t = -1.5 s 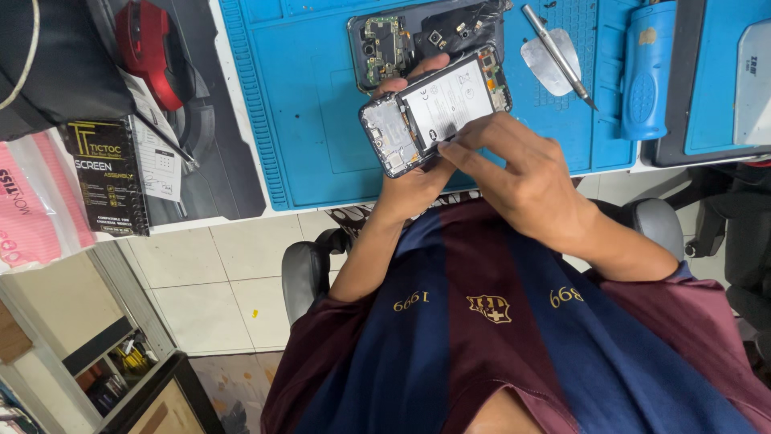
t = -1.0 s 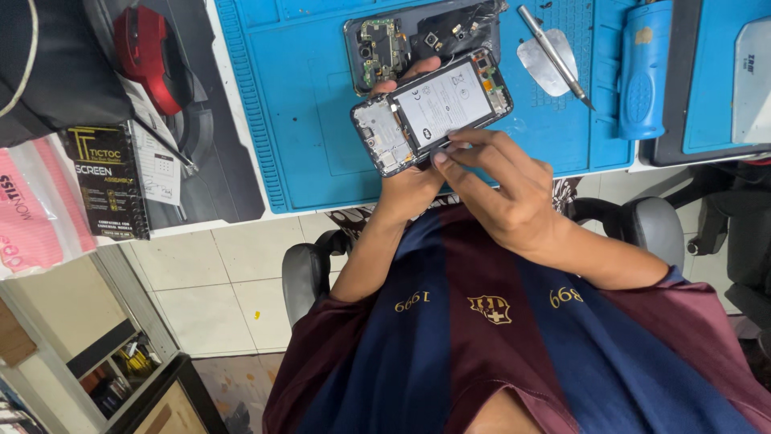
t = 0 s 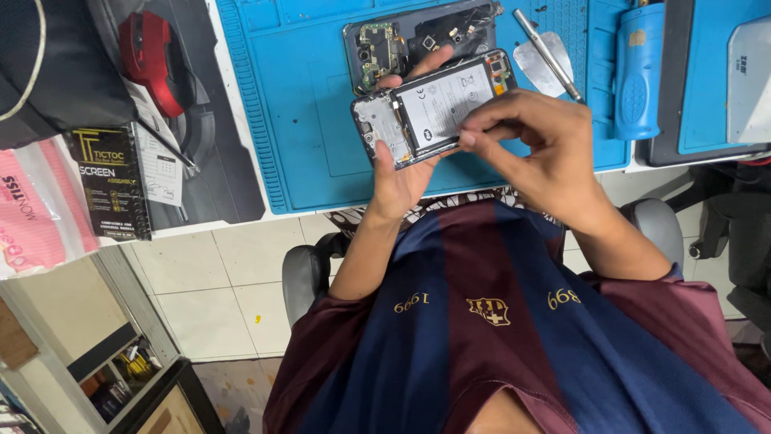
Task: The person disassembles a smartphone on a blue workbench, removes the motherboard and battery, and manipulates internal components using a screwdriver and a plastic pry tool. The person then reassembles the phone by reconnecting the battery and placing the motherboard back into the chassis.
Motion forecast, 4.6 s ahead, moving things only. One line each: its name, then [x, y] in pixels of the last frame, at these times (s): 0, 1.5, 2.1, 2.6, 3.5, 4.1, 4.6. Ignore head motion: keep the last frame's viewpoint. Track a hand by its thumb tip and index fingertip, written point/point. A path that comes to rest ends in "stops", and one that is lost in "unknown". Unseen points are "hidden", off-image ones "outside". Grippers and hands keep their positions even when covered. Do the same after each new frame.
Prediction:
left hand: [381, 148]/[400, 83] [352, 113]/[404, 92] [354, 114]/[407, 95] [353, 122]/[410, 104] [352, 110]/[409, 92] [349, 110]/[403, 92] [347, 112]/[399, 92]
right hand: [467, 137]/[468, 121] [459, 154]/[451, 141] [456, 157]/[455, 150] [452, 167]/[452, 156] [448, 160]/[454, 148] [444, 158]/[443, 157] [445, 159]/[440, 155]

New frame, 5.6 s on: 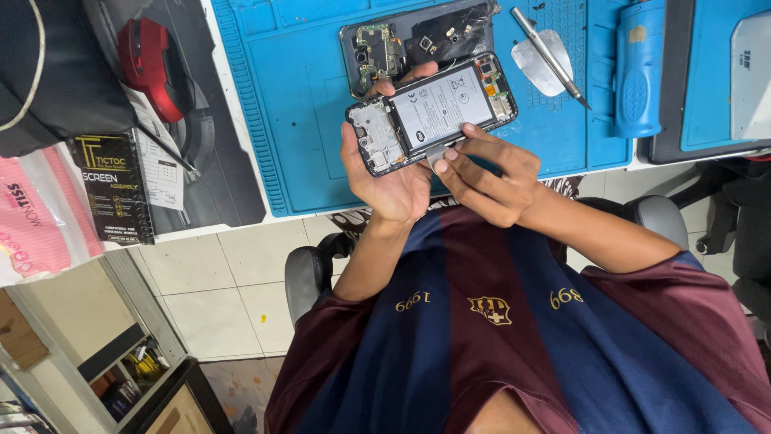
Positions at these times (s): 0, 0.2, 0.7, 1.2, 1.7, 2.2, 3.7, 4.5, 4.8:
small flat pry pick: [436, 154] [436, 154] [436, 154] hidden hidden hidden [471, 130] hidden hidden
right hand: [443, 163]/[437, 159] [443, 163]/[437, 160] [444, 168]/[437, 160] [463, 142]/[466, 138] [484, 135]/[479, 128] [484, 136]/[473, 123] [472, 138]/[469, 136] [485, 136]/[477, 130] [475, 140]/[467, 132]

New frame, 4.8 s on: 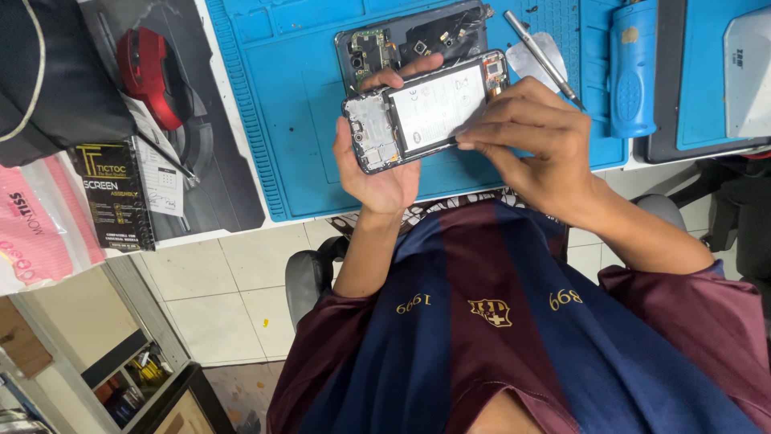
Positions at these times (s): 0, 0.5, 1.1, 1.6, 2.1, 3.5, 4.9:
smartphone chassis: [426, 111] [422, 107] [426, 103] [423, 104] [435, 111] [431, 108] [438, 136]
silver phone battery: [440, 106] [437, 101] [438, 97] [434, 98] [446, 106] [443, 101] [446, 136]
small flat pry pick: hidden hidden [454, 133] [452, 130] hidden [436, 147] hidden
left hand: [340, 116]/[399, 92] [336, 119]/[393, 93] [334, 114]/[387, 84] [337, 116]/[386, 82] [350, 116]/[409, 95] [347, 123]/[396, 92] [438, 157]/[423, 85]
right hand: [470, 142]/[462, 134] [472, 144]/[459, 130] [462, 152]/[455, 136] [460, 146]/[452, 137] [446, 156]/[445, 147] [449, 162]/[440, 150] [460, 109]/[457, 99]

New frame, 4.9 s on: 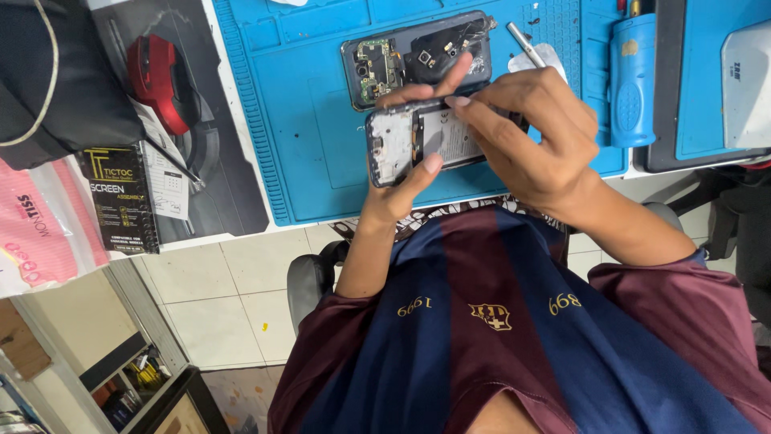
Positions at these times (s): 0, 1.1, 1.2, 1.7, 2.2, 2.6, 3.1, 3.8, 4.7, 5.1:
smartphone chassis: [443, 136] [429, 132] [422, 126] [403, 100] [409, 99] [403, 92] [402, 102] [417, 96] [441, 100] [441, 104]
silver phone battery: [451, 136] [447, 132] [441, 126] [421, 112] [428, 115] [422, 107] [425, 114] [424, 112] [438, 109] hidden
small flat pry pick: hidden [497, 86] [489, 85] hidden hidden hidden hidden [460, 75] hidden hidden
left hand: [443, 157]/[429, 86] [422, 134]/[416, 93] [410, 124]/[410, 86] [373, 111]/[406, 71] [382, 113]/[426, 76] [385, 103]/[419, 68] [410, 118]/[430, 75] [466, 101]/[441, 78] [463, 122]/[393, 51] [467, 119]/[399, 47]
right hand: [465, 110]/[463, 99] [503, 98]/[499, 89] [493, 95]/[498, 85] [478, 100]/[482, 91] [486, 105]/[485, 91] [479, 99]/[494, 94] [447, 97]/[453, 83] [456, 78]/[460, 71] [464, 110]/[466, 93] [462, 113]/[462, 96]

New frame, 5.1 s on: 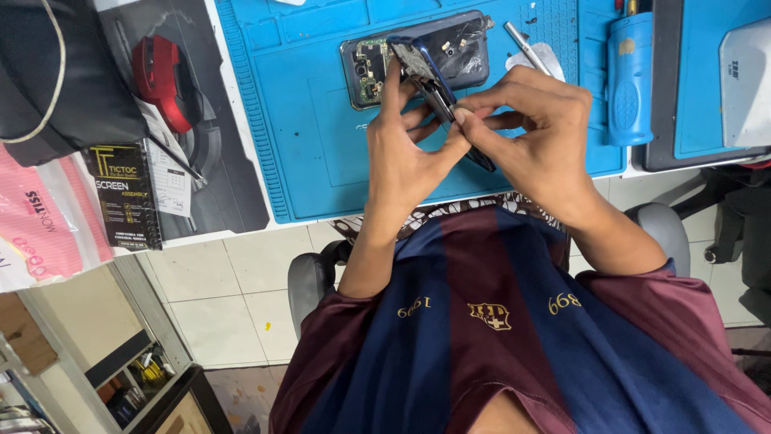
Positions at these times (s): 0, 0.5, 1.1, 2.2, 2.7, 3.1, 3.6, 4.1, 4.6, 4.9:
smartphone chassis: [442, 104] [441, 105] [441, 102] [433, 104] [430, 105] [429, 106] [430, 104] stops
small flat pry pick: hidden [452, 114] [470, 119] hidden hidden hidden hidden hidden hidden hidden
left hand: [468, 119]/[401, 48] [468, 123]/[397, 47] [452, 122]/[400, 44] [446, 120]/[366, 50] [444, 119]/[365, 51] [441, 119]/[367, 48] [441, 121]/[379, 42] [439, 124]/[382, 35] stops
right hand: [463, 113]/[463, 96] [457, 115]/[460, 103] [485, 94]/[477, 84] [442, 152]/[450, 115] [443, 149]/[451, 117] [441, 150]/[449, 118] [438, 153]/[451, 121] [438, 155]/[447, 117] [439, 151]/[446, 115] [441, 147]/[448, 117]

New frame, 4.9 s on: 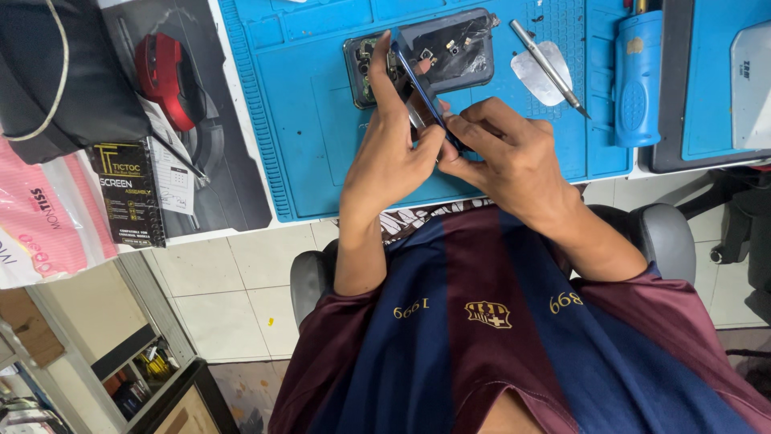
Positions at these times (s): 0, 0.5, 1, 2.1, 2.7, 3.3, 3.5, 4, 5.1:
smartphone chassis: [429, 98] [430, 100] [437, 82] [485, 87] [481, 89] [486, 84] [489, 80] [493, 74] [445, 112]
silver phone battery: [417, 118] [417, 121] [419, 117] [328, 125] [311, 106] [309, 93] [309, 94] [312, 93] [286, 104]
left hand: [434, 121]/[382, 33] [429, 123]/[382, 34] [405, 123]/[370, 43] [330, 117]/[274, 72] [326, 99]/[255, 51] [343, 101]/[280, 49] [339, 101]/[302, 72] [345, 128]/[334, 96] [415, 170]/[370, 39]
right hand: [440, 146]/[446, 116] [439, 145]/[446, 113] [462, 125]/[473, 105] [538, 90]/[528, 85] [537, 83]/[523, 80] [551, 73]/[534, 70] [554, 68]/[536, 69] [557, 59]/[538, 61] [499, 89]/[486, 81]

